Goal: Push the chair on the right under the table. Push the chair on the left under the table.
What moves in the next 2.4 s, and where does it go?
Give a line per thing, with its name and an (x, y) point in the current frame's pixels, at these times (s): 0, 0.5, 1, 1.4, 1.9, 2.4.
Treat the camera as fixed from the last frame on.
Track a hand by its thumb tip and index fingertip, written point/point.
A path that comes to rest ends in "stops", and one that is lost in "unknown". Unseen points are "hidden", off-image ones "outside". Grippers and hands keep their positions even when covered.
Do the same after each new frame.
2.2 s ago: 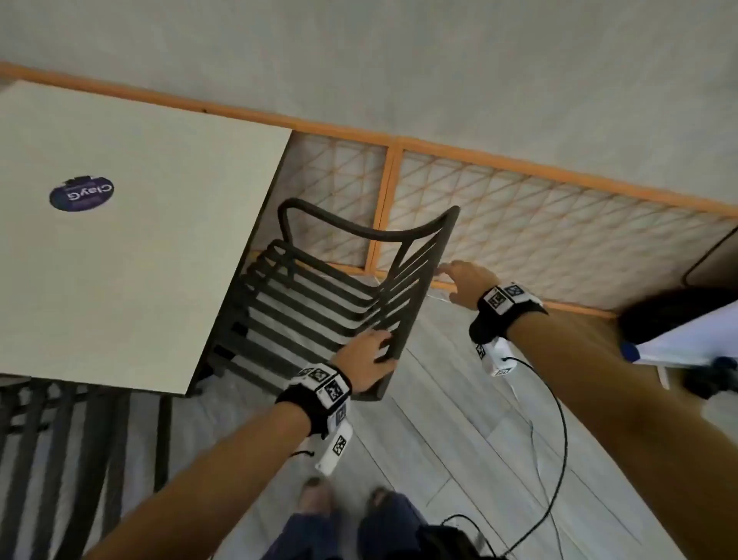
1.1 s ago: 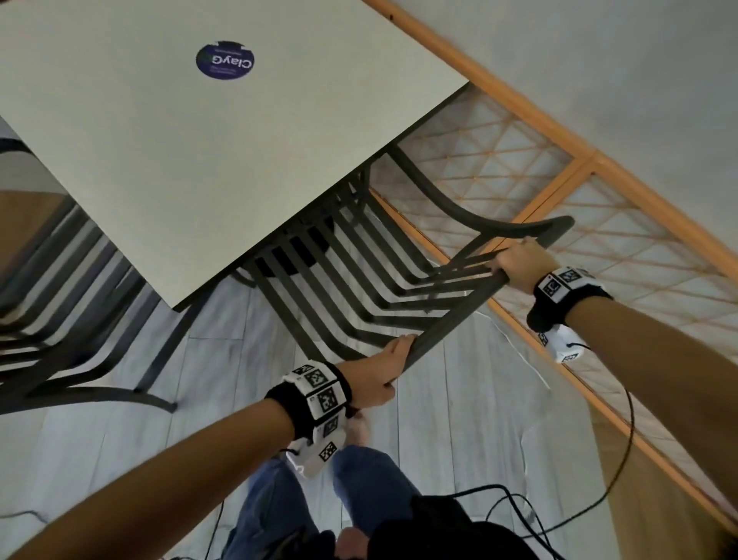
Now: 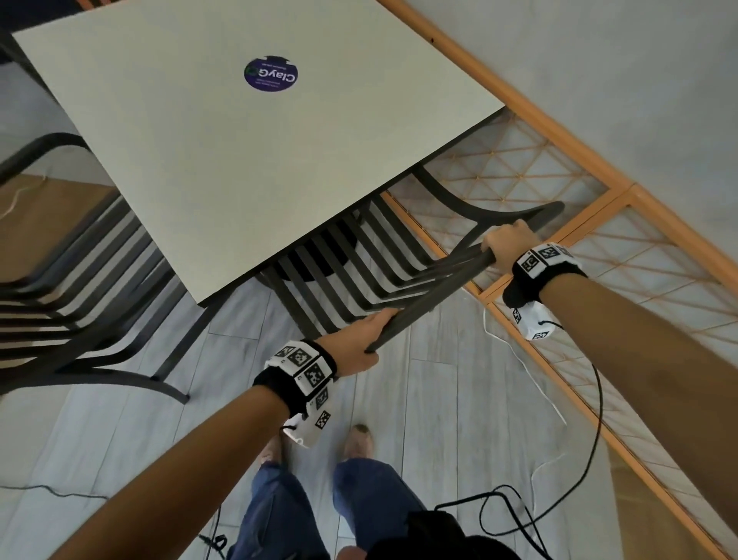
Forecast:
dark slatted armchair: (392, 271) (358, 297) stops
dark slatted armchair: (81, 294) (81, 294) (81, 294) (28, 284) outside outside
left hand: (378, 354)/(403, 311) (169, 494)/(192, 462) unknown
right hand: (490, 259)/(492, 263) (285, 319)/(282, 293) unknown

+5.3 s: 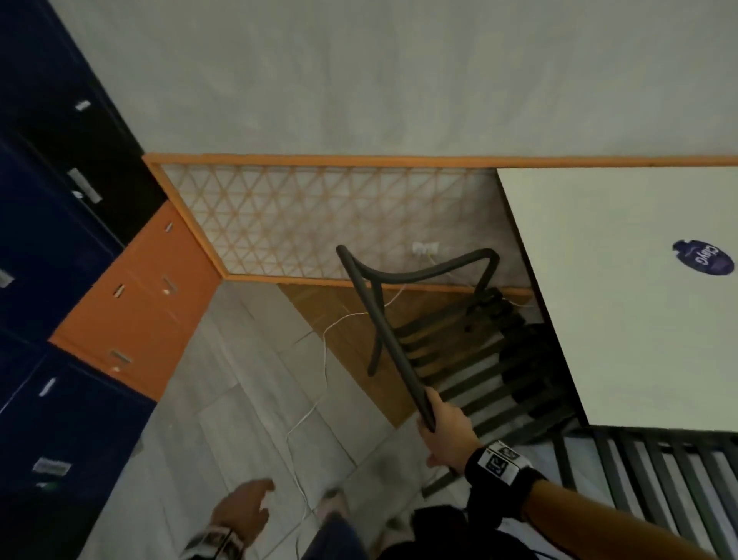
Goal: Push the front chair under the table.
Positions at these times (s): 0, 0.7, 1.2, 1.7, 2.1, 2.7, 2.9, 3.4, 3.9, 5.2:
dark slatted armchair: hidden (418, 305) (425, 280) (439, 273) (435, 277) (446, 275) (440, 282) (455, 283) (457, 284) (460, 290)

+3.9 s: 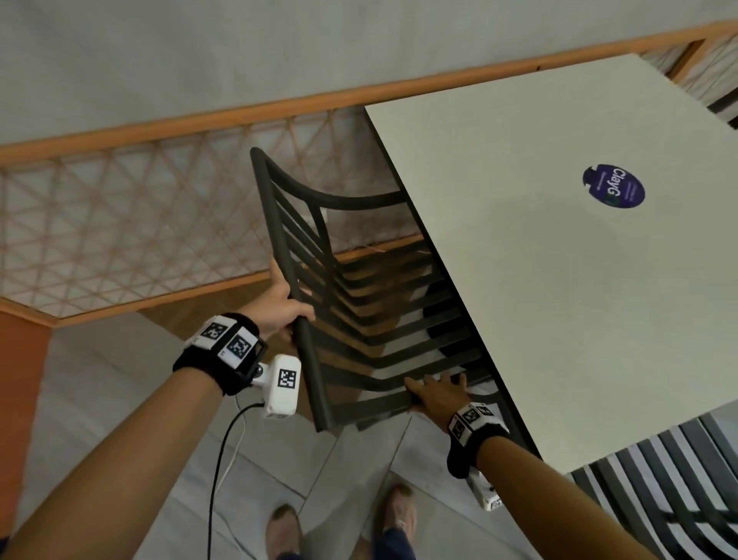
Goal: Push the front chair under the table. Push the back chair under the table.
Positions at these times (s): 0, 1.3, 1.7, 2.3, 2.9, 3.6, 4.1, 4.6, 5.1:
dark slatted armchair: (726, 104) (726, 104) (726, 104) (726, 104) (726, 104) (726, 104) (726, 104) (726, 104) outside
dark slatted armchair: (663, 491) (663, 491) (663, 491) (663, 491) (705, 531) outside outside stops
left hand: (313, 315)/(274, 256) (361, 455)/(305, 400) (524, 538)/(481, 494) (661, 556)/outside outside/(635, 543) outside outside outside outside
right hand: (406, 408)/(405, 384) outside/(556, 548) outside outside outside outside outside outside outside

